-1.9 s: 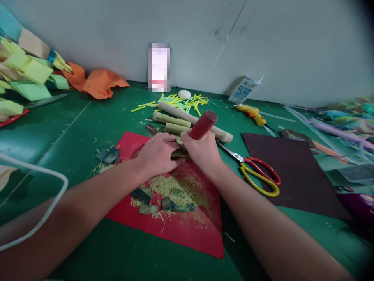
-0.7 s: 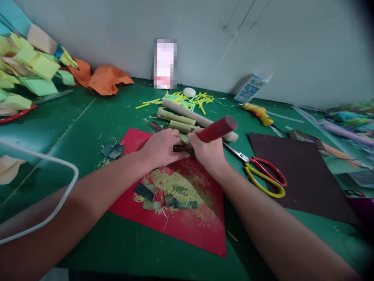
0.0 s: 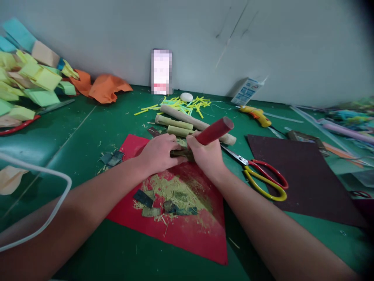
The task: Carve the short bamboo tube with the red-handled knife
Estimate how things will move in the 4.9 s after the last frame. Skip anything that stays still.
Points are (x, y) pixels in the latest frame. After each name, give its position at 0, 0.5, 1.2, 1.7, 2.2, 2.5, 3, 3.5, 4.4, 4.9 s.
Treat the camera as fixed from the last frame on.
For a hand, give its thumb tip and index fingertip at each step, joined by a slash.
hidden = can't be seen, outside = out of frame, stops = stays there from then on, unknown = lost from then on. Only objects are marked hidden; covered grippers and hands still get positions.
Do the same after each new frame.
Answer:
red-handled carving knife: (207, 136) (211, 138) (210, 135) (215, 135) (214, 137) (214, 139) (217, 143) (210, 148) (214, 145) (213, 144)
left hand: (186, 158)/(182, 153) (185, 159)/(179, 156) (185, 158)/(182, 154) (186, 159)/(182, 154) (185, 162)/(181, 155) (184, 161)/(180, 156) (184, 162)/(178, 157) (173, 138)/(178, 140) (181, 140)/(185, 140) (197, 140)/(199, 129)

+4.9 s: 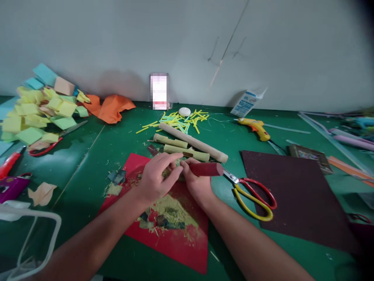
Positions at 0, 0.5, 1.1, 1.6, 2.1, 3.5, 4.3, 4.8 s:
red-handled carving knife: (199, 169) (200, 174) (158, 154) (162, 160) (161, 169) (166, 169) stops
short green bamboo tube: (175, 173) (176, 173) (176, 173) (176, 174) (178, 179) (182, 179) stops
left hand: (181, 169)/(184, 158) (201, 178)/(200, 168) (163, 151)/(161, 152) (171, 155)/(173, 151) (175, 164)/(176, 170) (180, 166)/(177, 174) (180, 170)/(177, 176) (182, 165)/(175, 175)
right hand: (181, 162)/(183, 171) (184, 171)/(187, 176) (187, 160)/(184, 162) (183, 177)/(184, 173) (180, 185)/(180, 175) (180, 184)/(184, 180) (178, 185)/(184, 181) (177, 185)/(182, 181)

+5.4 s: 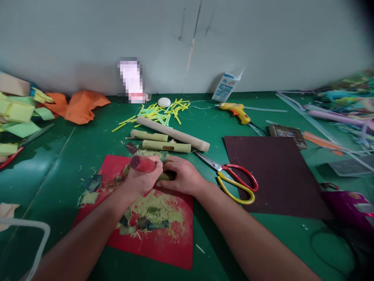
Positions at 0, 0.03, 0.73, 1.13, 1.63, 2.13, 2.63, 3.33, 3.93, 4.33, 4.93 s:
red-handled carving knife: (146, 165) (146, 164) (142, 160) (147, 163) (145, 167) (143, 166) (144, 165) (141, 155) (143, 156) (144, 158) (140, 154)
right hand: (157, 183)/(162, 175) (157, 183)/(161, 175) (159, 182)/(162, 172) (159, 180)/(167, 174) (159, 177)/(167, 173) (158, 181)/(164, 173) (157, 180)/(164, 172) (159, 177)/(164, 171) (159, 178)/(164, 171) (160, 176)/(163, 168) (160, 176)/(162, 168)

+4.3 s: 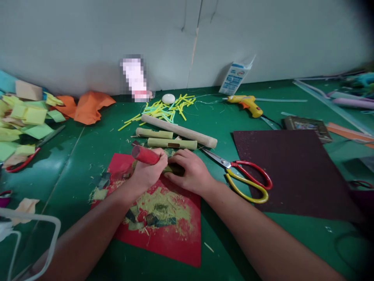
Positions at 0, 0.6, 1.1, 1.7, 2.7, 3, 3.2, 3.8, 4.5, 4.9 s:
red-handled carving knife: (149, 157) (145, 153) (149, 154) (157, 167) (142, 151) (149, 152) (150, 153) (150, 151) (151, 155) (145, 154)
right hand: (166, 174)/(169, 166) (166, 175)/(168, 166) (166, 175)/(169, 168) (167, 172)/(174, 172) stops

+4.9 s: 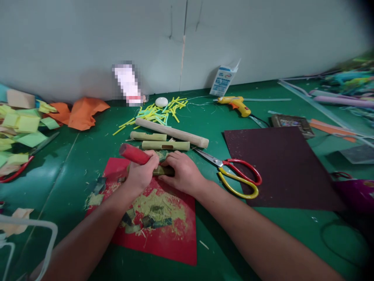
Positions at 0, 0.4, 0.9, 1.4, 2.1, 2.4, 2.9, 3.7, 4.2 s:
red-handled carving knife: (139, 157) (146, 159) (144, 157) (145, 156) (145, 154) (147, 156) (145, 156) (142, 156) (146, 161)

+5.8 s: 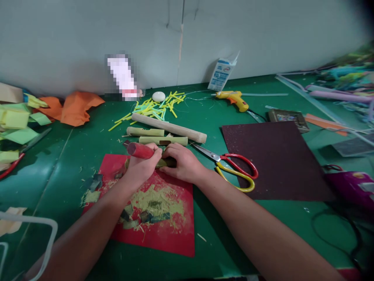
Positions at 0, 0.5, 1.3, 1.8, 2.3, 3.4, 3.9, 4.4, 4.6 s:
red-handled carving knife: (144, 152) (142, 158) (135, 156) (142, 155) stops
left hand: (161, 149)/(156, 158) (159, 155)/(153, 164) (157, 154)/(151, 164) (159, 156)/(152, 165) (161, 151)/(155, 160) (159, 158)/(151, 166) (161, 151)/(155, 160) stops

